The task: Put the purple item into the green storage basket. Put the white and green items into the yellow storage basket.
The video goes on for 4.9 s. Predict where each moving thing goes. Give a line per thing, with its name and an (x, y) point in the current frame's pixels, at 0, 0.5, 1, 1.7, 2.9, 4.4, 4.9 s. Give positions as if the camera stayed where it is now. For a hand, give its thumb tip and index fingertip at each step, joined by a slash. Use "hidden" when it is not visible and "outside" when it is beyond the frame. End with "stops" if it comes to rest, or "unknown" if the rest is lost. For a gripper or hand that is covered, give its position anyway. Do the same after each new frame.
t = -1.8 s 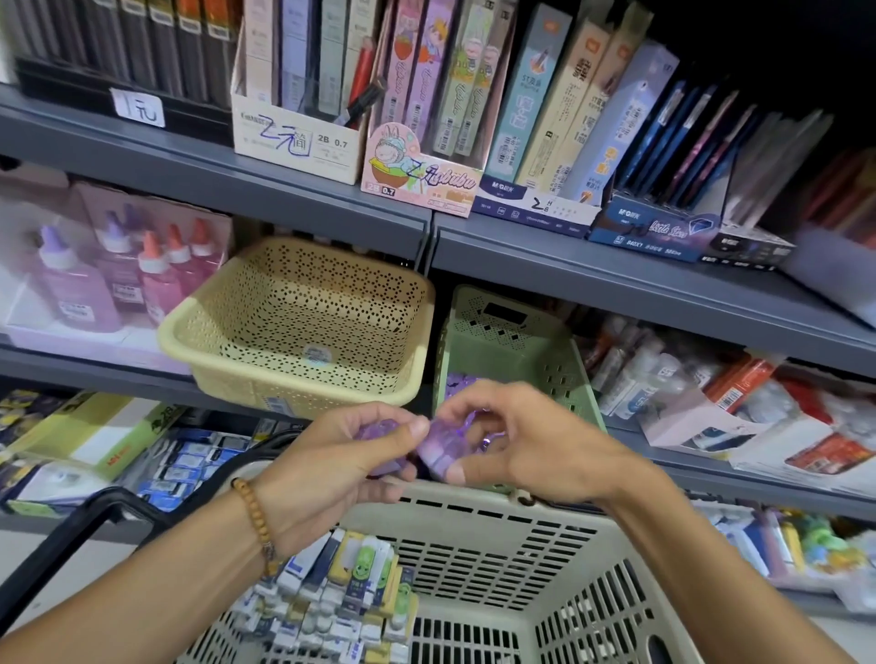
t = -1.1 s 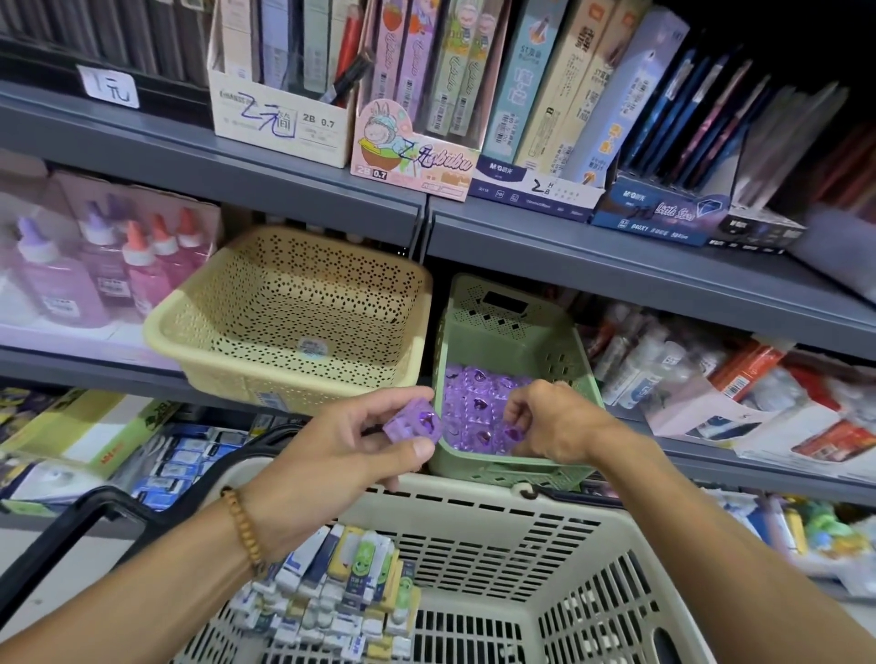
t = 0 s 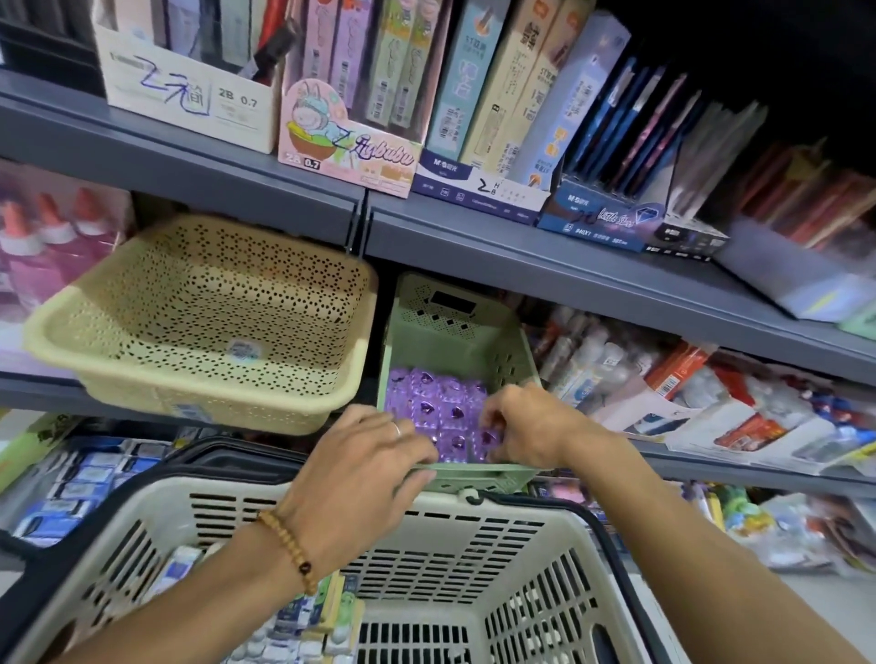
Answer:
purple pencil sharpener: (489, 438) (513, 433) (513, 433) hidden hidden hidden hidden
green storage basket: (456, 381) (456, 381) (448, 364) stops
bunch of white and green erasers: hidden hidden hidden hidden hidden (50, 481) outside
bunch of yellow, white and green erasers: hidden hidden hidden hidden (286, 598) (245, 534) (191, 337)
left hand: (438, 493)/(434, 482) (434, 483)/(432, 479) (436, 408)/(438, 406) (251, 663)/(270, 537) (214, 633)/(249, 544) (119, 504)/(83, 457) (48, 399)/outside
right hand: (486, 451)/(481, 428) (547, 407)/(547, 400) (520, 383)/(505, 383) (303, 560)/(323, 620) (262, 605)/(277, 607) (232, 520)/(246, 525) (151, 322)/(202, 319)

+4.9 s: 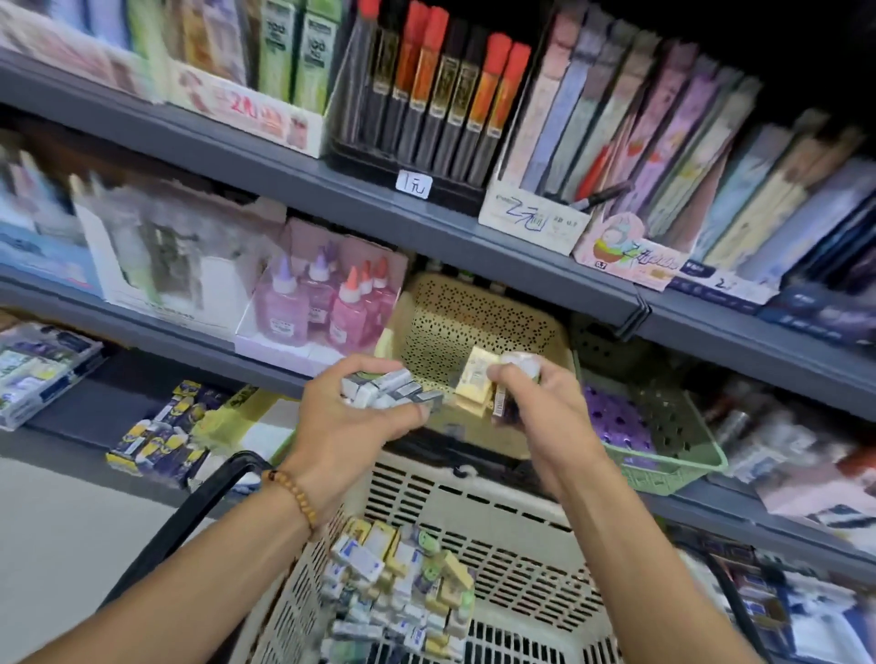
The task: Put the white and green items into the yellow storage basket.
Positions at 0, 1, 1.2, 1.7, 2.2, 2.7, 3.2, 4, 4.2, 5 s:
bunch of white and green erasers: (386, 389) (375, 326) (373, 323) (360, 319) (360, 316) (355, 313) (362, 316) (364, 317) (364, 319) (357, 311)
bunch of yellow, white and green erasers: (493, 381) (449, 392) (449, 392) hidden hidden hidden hidden hidden hidden hidden
white and green eraser: hidden hidden hidden hidden (434, 347) (414, 346) (404, 330) stops
white eraser with blue label: hidden hidden hidden hidden hidden hidden hidden (465, 390) (459, 387) (417, 329)
left hand: (429, 414)/(406, 371) (418, 348)/(395, 309) (413, 343)/(393, 306) (406, 339)/(381, 300) (402, 333)/(381, 297) (398, 331)/(376, 297) (410, 341)/(383, 300) (403, 337)/(383, 300) (413, 341)/(386, 301) (407, 338)/(378, 298)
right hand: (487, 370)/(485, 365) (458, 378)/(467, 381) (462, 381)/(471, 383) (402, 375)/(396, 390) (438, 412)/(448, 404) (437, 372)/(408, 363) (419, 415)/(425, 406) (464, 365)/(461, 368) (457, 416)/(447, 375) (430, 355)/(422, 337)

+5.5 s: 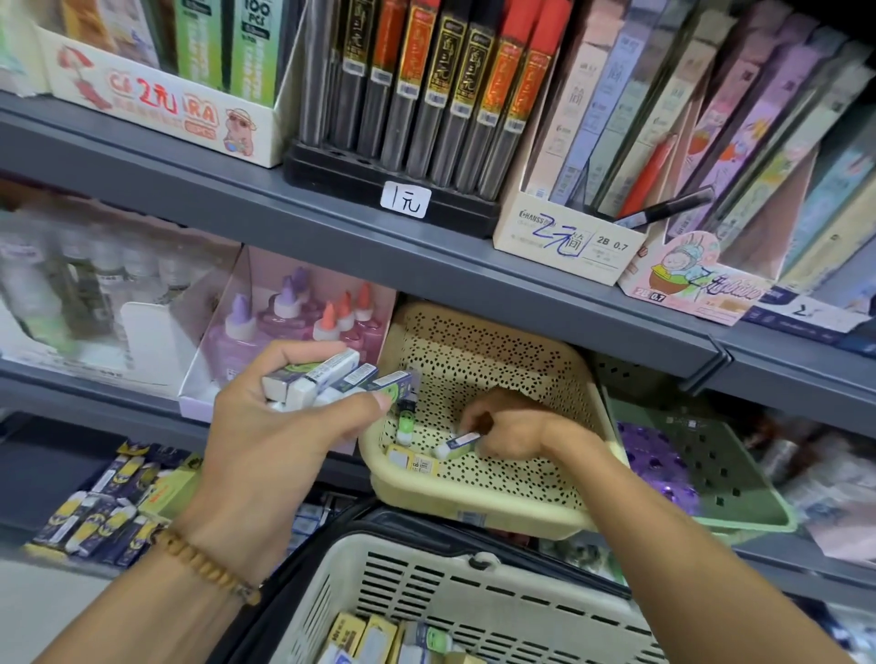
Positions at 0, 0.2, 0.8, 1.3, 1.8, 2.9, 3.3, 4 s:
bunch of white and green erasers: (333, 383) (325, 374) (336, 368) (340, 368) (367, 385) (330, 396) (349, 404) (351, 413)
white and green eraser: (458, 444) (433, 423) (420, 424) (418, 428) hidden (413, 429) stops
white and green eraser: hidden hidden hidden hidden (393, 391) (463, 416) (449, 438) (442, 439)
white eraser with blue label: hidden hidden hidden hidden hidden (350, 383) (378, 391) (424, 381)
left hand: (409, 422)/(362, 353) (392, 409)/(351, 349) (406, 420)/(356, 349) (392, 409)/(361, 352) (376, 393)/(375, 359) (347, 367)/(368, 369) (372, 382)/(394, 382) (357, 371)/(384, 386)
right hand: (480, 445)/(461, 438) (453, 424)/(448, 426) (424, 429)/(428, 429) (420, 399)/(423, 410) (401, 386)/(381, 380) (461, 425)/(445, 395) (446, 436)/(451, 422) (437, 371)/(429, 373)

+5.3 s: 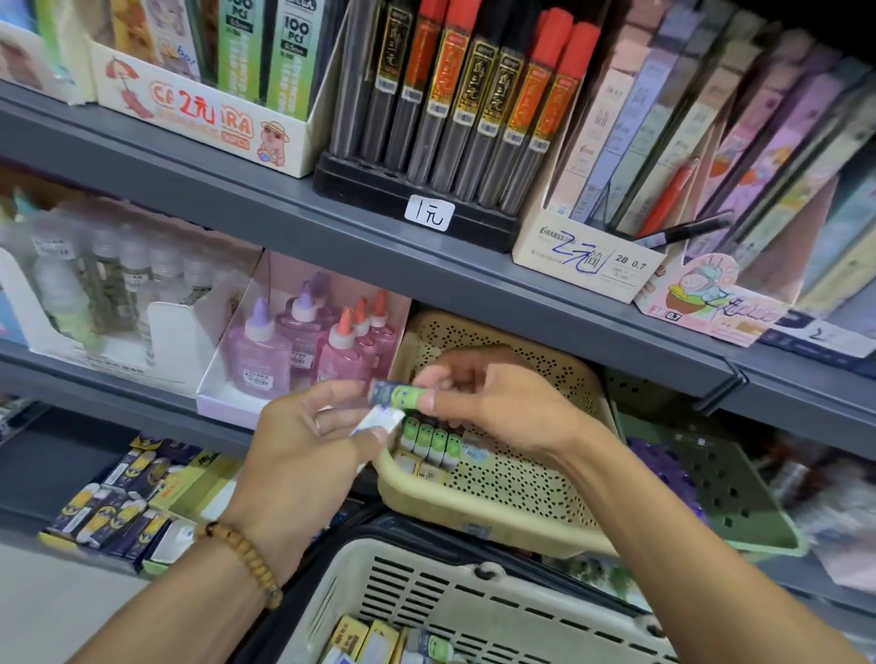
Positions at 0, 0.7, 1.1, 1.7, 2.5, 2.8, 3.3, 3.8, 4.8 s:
bunch of white and green erasers: (378, 423) (373, 421) (400, 421) (484, 397) (450, 400) stops
white and green eraser: (401, 396) (480, 450) (468, 453) stops
left hand: (390, 436)/(383, 388) (387, 408)/(387, 390) (408, 431)/(407, 411) (416, 413)/(423, 399) (405, 412)/(417, 403) (473, 560)/(487, 535) outside/(426, 626) outside/(432, 642) outside
right hand: (408, 407)/(411, 396) (468, 451)/(477, 433) (469, 398)/(464, 403) (492, 379)/(487, 380) (481, 380)/(471, 386) (578, 467)/(559, 462) outside outside outside

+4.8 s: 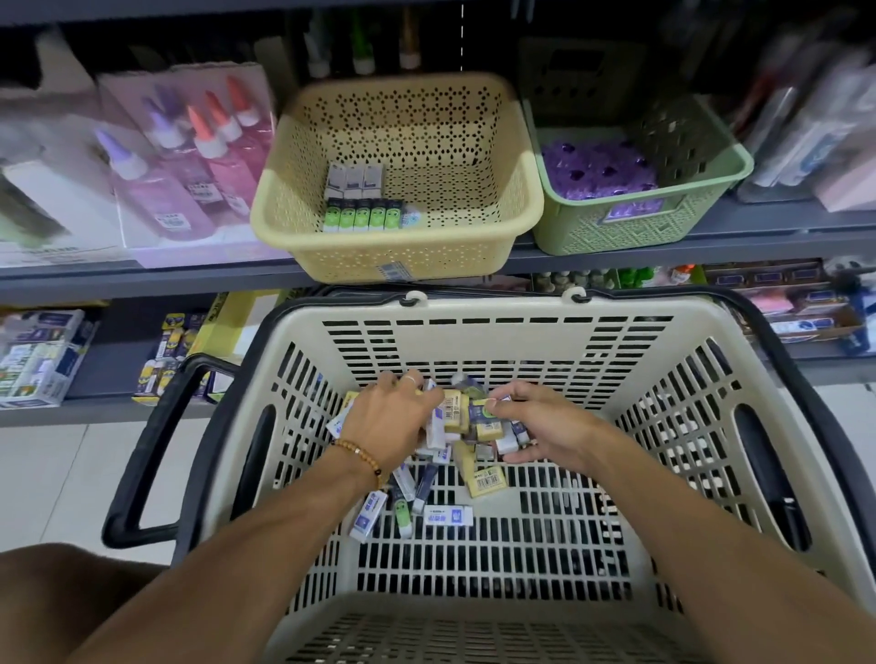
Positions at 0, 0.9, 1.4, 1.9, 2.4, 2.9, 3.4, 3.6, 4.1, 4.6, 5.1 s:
bunch of assorted erasers: (427, 422) (267, 262) (219, 195) (222, 195) (211, 190) (213, 190) (223, 193) (224, 192) (223, 192) (223, 190) (198, 183)
small bunch of assorted erasers: (493, 424) (378, 158) (410, 185) (429, 209) (418, 215) (419, 205) (412, 204) (398, 195) stops
yellow eraser: hidden hidden hidden hidden hidden (336, 201) (336, 201) (336, 201) (364, 215) (364, 235) (364, 235)
white eraser with blue label: hidden hidden hidden hidden hidden (442, 238) (442, 238) (442, 238) (442, 238) (442, 238) (401, 178)
left hand: (411, 418)/(430, 392) (311, 274)/(281, 225) (259, 205)/(224, 155) (262, 206)/(233, 154) (254, 199)/(224, 148) (261, 204)/(235, 155) (266, 207)/(239, 159) (266, 202)/(239, 154) (264, 206)/(234, 157) (267, 205)/(238, 158) (237, 199)/(215, 150)
right hand: (482, 406)/(480, 405) (399, 138)/(392, 143) (406, 173)/(416, 177) (449, 189)/(430, 179) (421, 228)/(422, 220) (411, 195)/(419, 197) (429, 193)/(425, 194) (416, 207)/(421, 209) (428, 246)/(420, 239) (431, 217)/(452, 217) (393, 156)/(403, 160)

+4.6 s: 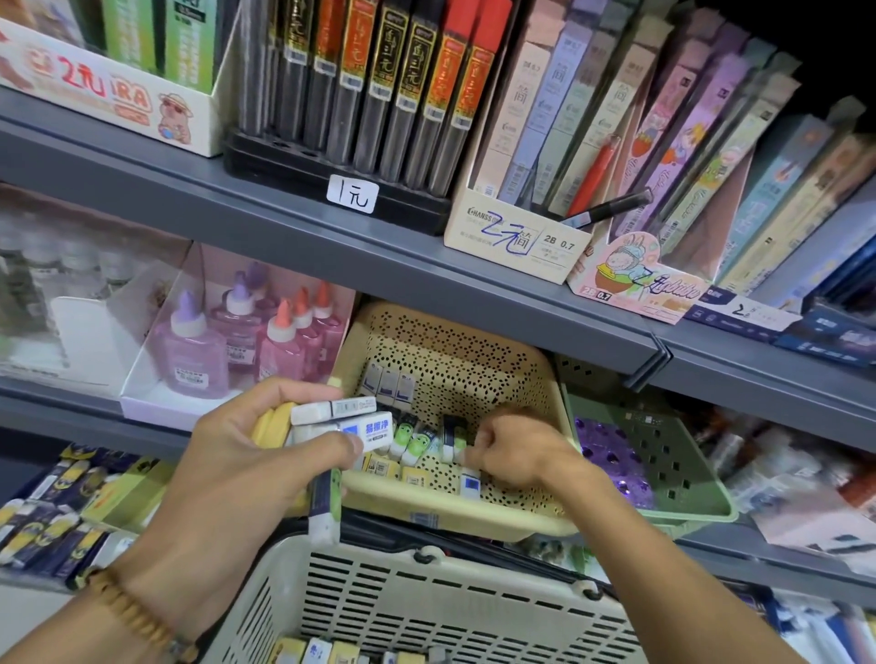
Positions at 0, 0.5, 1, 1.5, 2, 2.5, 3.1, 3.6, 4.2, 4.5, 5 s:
bunch of assorted erasers: (327, 430) (308, 420) (314, 425) (320, 431) (314, 427) (324, 419) (315, 424) (319, 453) (299, 434) (305, 435) (297, 435)
small bunch of assorted erasers: (454, 440) (454, 440) (454, 440) (458, 460) (439, 446) stops
white eraser with blue label: (469, 483) (440, 406) (420, 395) stops
pair of white erasers: hidden hidden hidden hidden hidden (339, 406) (356, 405) (359, 434) (480, 402) (460, 398) (453, 402)
left hand: (369, 462)/(354, 402) (348, 454)/(335, 389) (357, 455)/(339, 392) (359, 460)/(344, 396) (360, 460)/(342, 392) (353, 433)/(352, 392) (334, 395)/(359, 389) (358, 427)/(371, 421) (325, 408)/(329, 400) (336, 403)/(334, 398) (322, 400)/(322, 400)
right hand: (461, 455)/(480, 461) (438, 384)/(444, 388) (434, 413)/(443, 421) (451, 438)/(450, 430) (437, 431)/(433, 417) (427, 392)/(423, 393) (381, 398)/(370, 391) (363, 423)/(358, 421) (467, 381)/(468, 383) (463, 375)/(463, 374) (476, 400)/(463, 398)

